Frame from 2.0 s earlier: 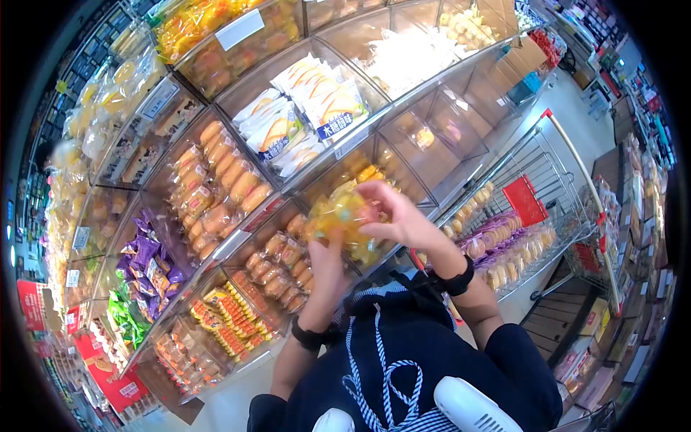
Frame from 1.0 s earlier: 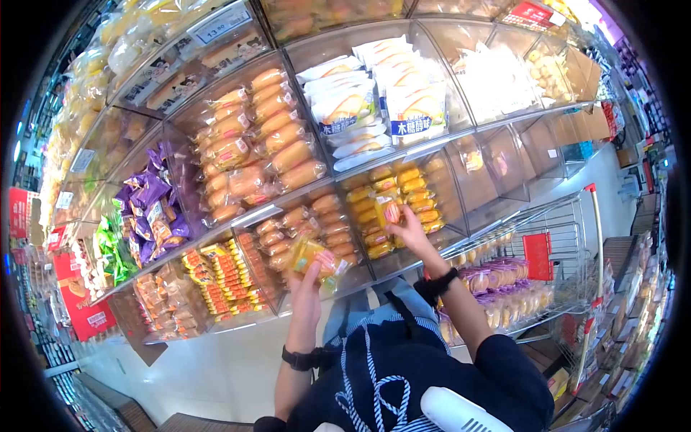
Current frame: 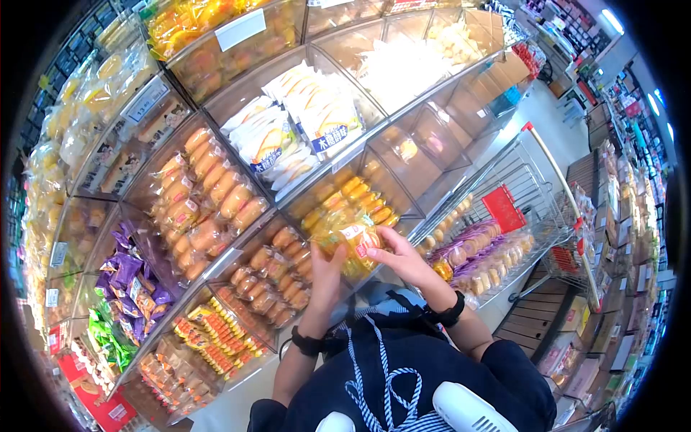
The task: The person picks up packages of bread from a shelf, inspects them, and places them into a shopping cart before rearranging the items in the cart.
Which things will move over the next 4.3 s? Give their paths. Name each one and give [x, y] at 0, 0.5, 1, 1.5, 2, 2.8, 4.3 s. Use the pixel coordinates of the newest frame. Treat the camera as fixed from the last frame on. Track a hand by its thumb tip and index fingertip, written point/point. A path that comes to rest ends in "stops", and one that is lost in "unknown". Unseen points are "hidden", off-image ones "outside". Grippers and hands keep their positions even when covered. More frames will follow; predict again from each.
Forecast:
bunch of yellow bread packs: [341, 238] [339, 228] [355, 223] [385, 239] [421, 246] [446, 244] [449, 243]
single yellow bread pack: [362, 240] [398, 222] [386, 223] hidden hidden hidden hidden
left hand: [344, 246]/[331, 230] [347, 238]/[331, 223] [360, 232]/[332, 218] [385, 240]/[367, 228] [413, 247]/[401, 242] [439, 261]/[419, 237] [451, 245]/[449, 246]
right hand: [367, 253]/[366, 234] [402, 226]/[407, 189] [394, 225]/[399, 215] [405, 256]/[402, 222] [438, 258]/[422, 234] [448, 249]/[451, 242] [468, 248]/[475, 248]

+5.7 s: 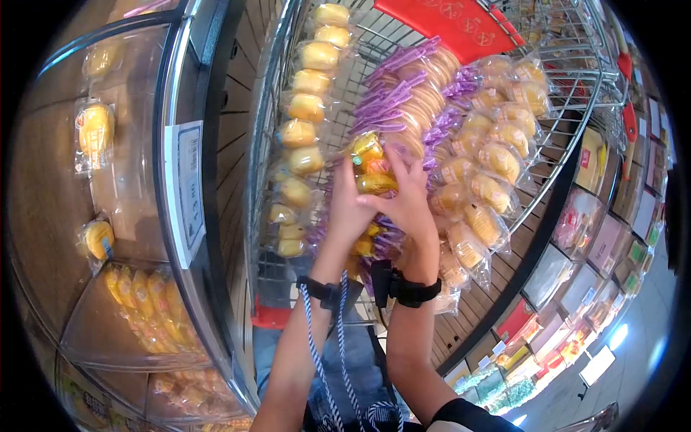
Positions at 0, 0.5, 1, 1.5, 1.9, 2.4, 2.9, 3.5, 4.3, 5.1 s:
bunch of yellow bread packs: [373, 165] [369, 176] [369, 175] [360, 179] [360, 180] [357, 182] [359, 176] [360, 172] [300, 352] hidden
left hand: [383, 194]/[348, 153] [359, 197]/[347, 161] [354, 220]/[357, 196] [351, 232]/[358, 210] [346, 229]/[353, 214] [345, 230]/[348, 199] [355, 221]/[362, 197] [363, 210]/[363, 187] [318, 430]/[321, 421] [167, 417]/[152, 415]
right hand: [364, 196]/[390, 147] [373, 190]/[383, 154] [376, 196]/[389, 154] [366, 210]/[379, 166] [381, 206]/[367, 171] [371, 216]/[371, 173] [371, 196]/[368, 176] [374, 188]/[382, 164] [343, 377]/[330, 363] [142, 345]/[123, 342]

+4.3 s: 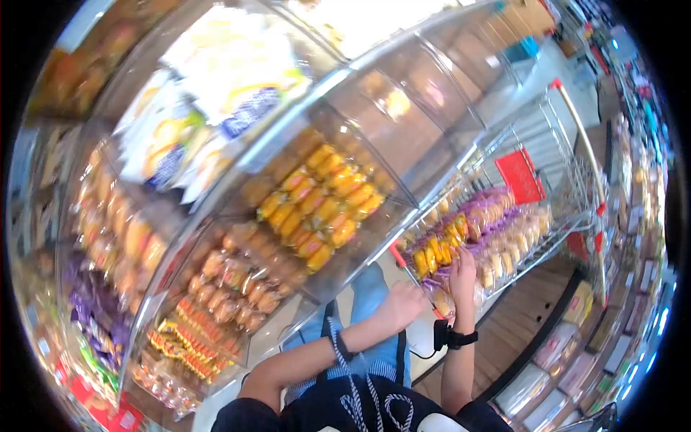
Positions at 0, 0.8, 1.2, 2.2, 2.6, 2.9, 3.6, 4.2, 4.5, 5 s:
bunch of yellow bread packs: [337, 173] hidden hidden [318, 209] [325, 211] [320, 207] [320, 205] [312, 200] [309, 203] [319, 341]
left hand: [416, 308]/[422, 300] [270, 251]/[264, 235] [275, 251]/[268, 236] [277, 252]/[270, 240] [276, 253]/[269, 239] [275, 253]/[268, 240] [273, 253]/[267, 240] [271, 253]/[269, 242] [271, 254]/[267, 242] [153, 376]/[138, 312]
right hand: [456, 261]/[458, 247] [312, 203]/[296, 190] [313, 210]/[299, 198] [313, 214]/[291, 200] [316, 214]/[300, 201] [309, 209]/[291, 199] [314, 213]/[299, 202] [316, 227]/[299, 210] [317, 247]/[309, 211] [550, 377]/[348, 337]

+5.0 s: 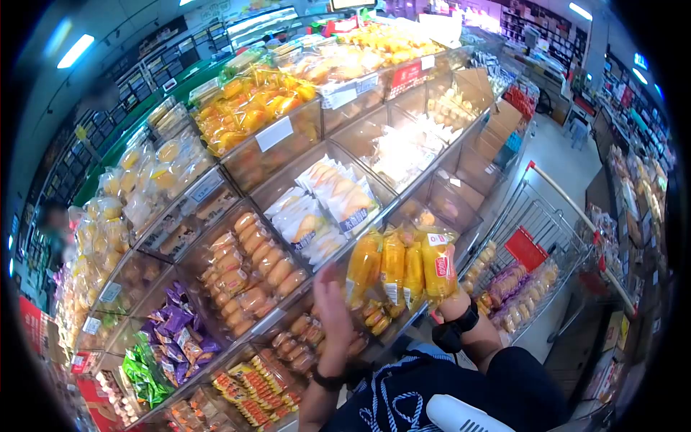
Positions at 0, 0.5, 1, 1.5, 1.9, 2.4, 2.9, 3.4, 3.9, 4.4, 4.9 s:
bunch of yellow bread packs: [399, 267] [404, 271] [389, 278] [402, 281] [404, 281] [404, 284] [397, 283] [397, 283] [384, 285] [366, 286] [365, 281]
left hand: [338, 280]/[332, 264] [397, 298]/[355, 251] [382, 298]/[329, 267] [374, 302]/[345, 270] [379, 303]/[350, 270] [390, 310]/[350, 267] [402, 309]/[352, 266] [411, 321]/[359, 266] [397, 296]/[353, 270] [375, 292]/[330, 276] [373, 299]/[318, 286]
right hand: [453, 240]/[408, 240] [444, 261]/[409, 237] [437, 269]/[415, 244] [460, 260]/[417, 238] [460, 266]/[428, 238] [464, 263]/[418, 245] [444, 281]/[435, 245] [437, 274]/[421, 238] [421, 280]/[411, 267] [398, 310]/[395, 268] [429, 272]/[428, 252]

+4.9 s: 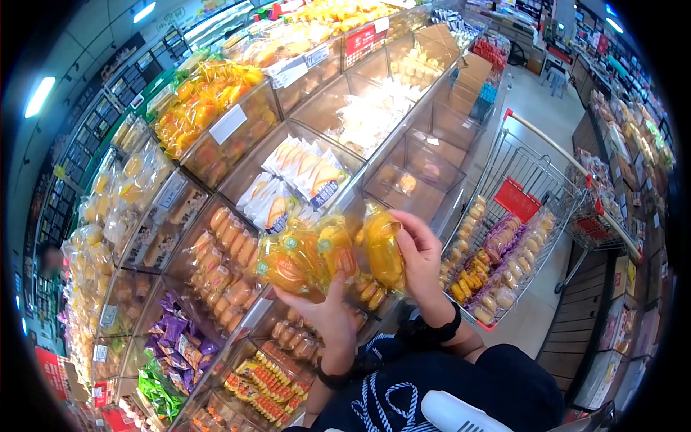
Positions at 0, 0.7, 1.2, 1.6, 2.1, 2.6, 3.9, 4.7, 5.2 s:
bunch of yellow bread packs: [326, 255] [331, 253] [333, 253] [340, 254] [365, 257] [351, 263] [378, 258] [419, 230] [446, 212]
right hand: [396, 235]/[391, 213] [379, 238]/[372, 223] [388, 232]/[370, 227] [391, 233]/[366, 230] [383, 253]/[362, 230] [370, 253]/[365, 233] [399, 291]/[388, 234] [433, 264]/[428, 218] [462, 235]/[455, 204]

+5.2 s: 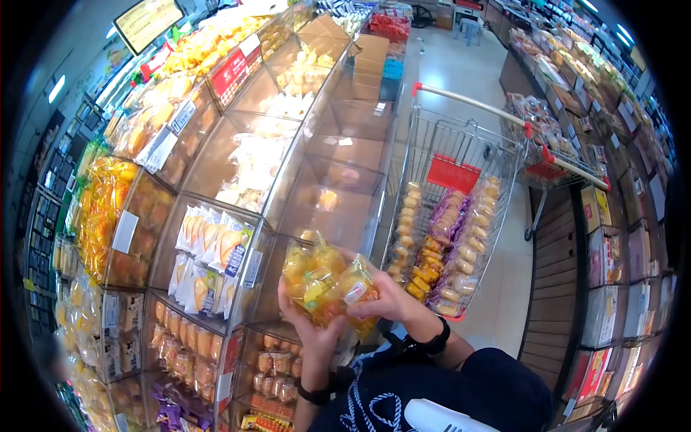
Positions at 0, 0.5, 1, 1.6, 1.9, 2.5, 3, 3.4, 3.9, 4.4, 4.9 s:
bunch of yellow bread packs: [327, 284] [326, 289] [313, 301] [304, 318] [300, 320] [293, 319] [299, 312] [297, 311] [301, 311] [301, 307] [307, 310]
left hand: [346, 313]/[281, 279] [346, 320]/[279, 287] [327, 318]/[268, 290] [277, 324]/[258, 301] [278, 320]/[258, 303] [300, 350]/[261, 305] [306, 331]/[264, 302] [312, 332]/[262, 299] [303, 331]/[265, 300] stops
right hand: [347, 312]/[338, 268] [353, 322]/[343, 277] [344, 329]/[331, 287] [346, 322]/[329, 295] [328, 334]/[309, 298] [314, 339]/[304, 298] [322, 341]/[310, 288] [326, 346]/[305, 296] [334, 337]/[315, 285] [327, 332]/[322, 282] [340, 328]/[325, 281]

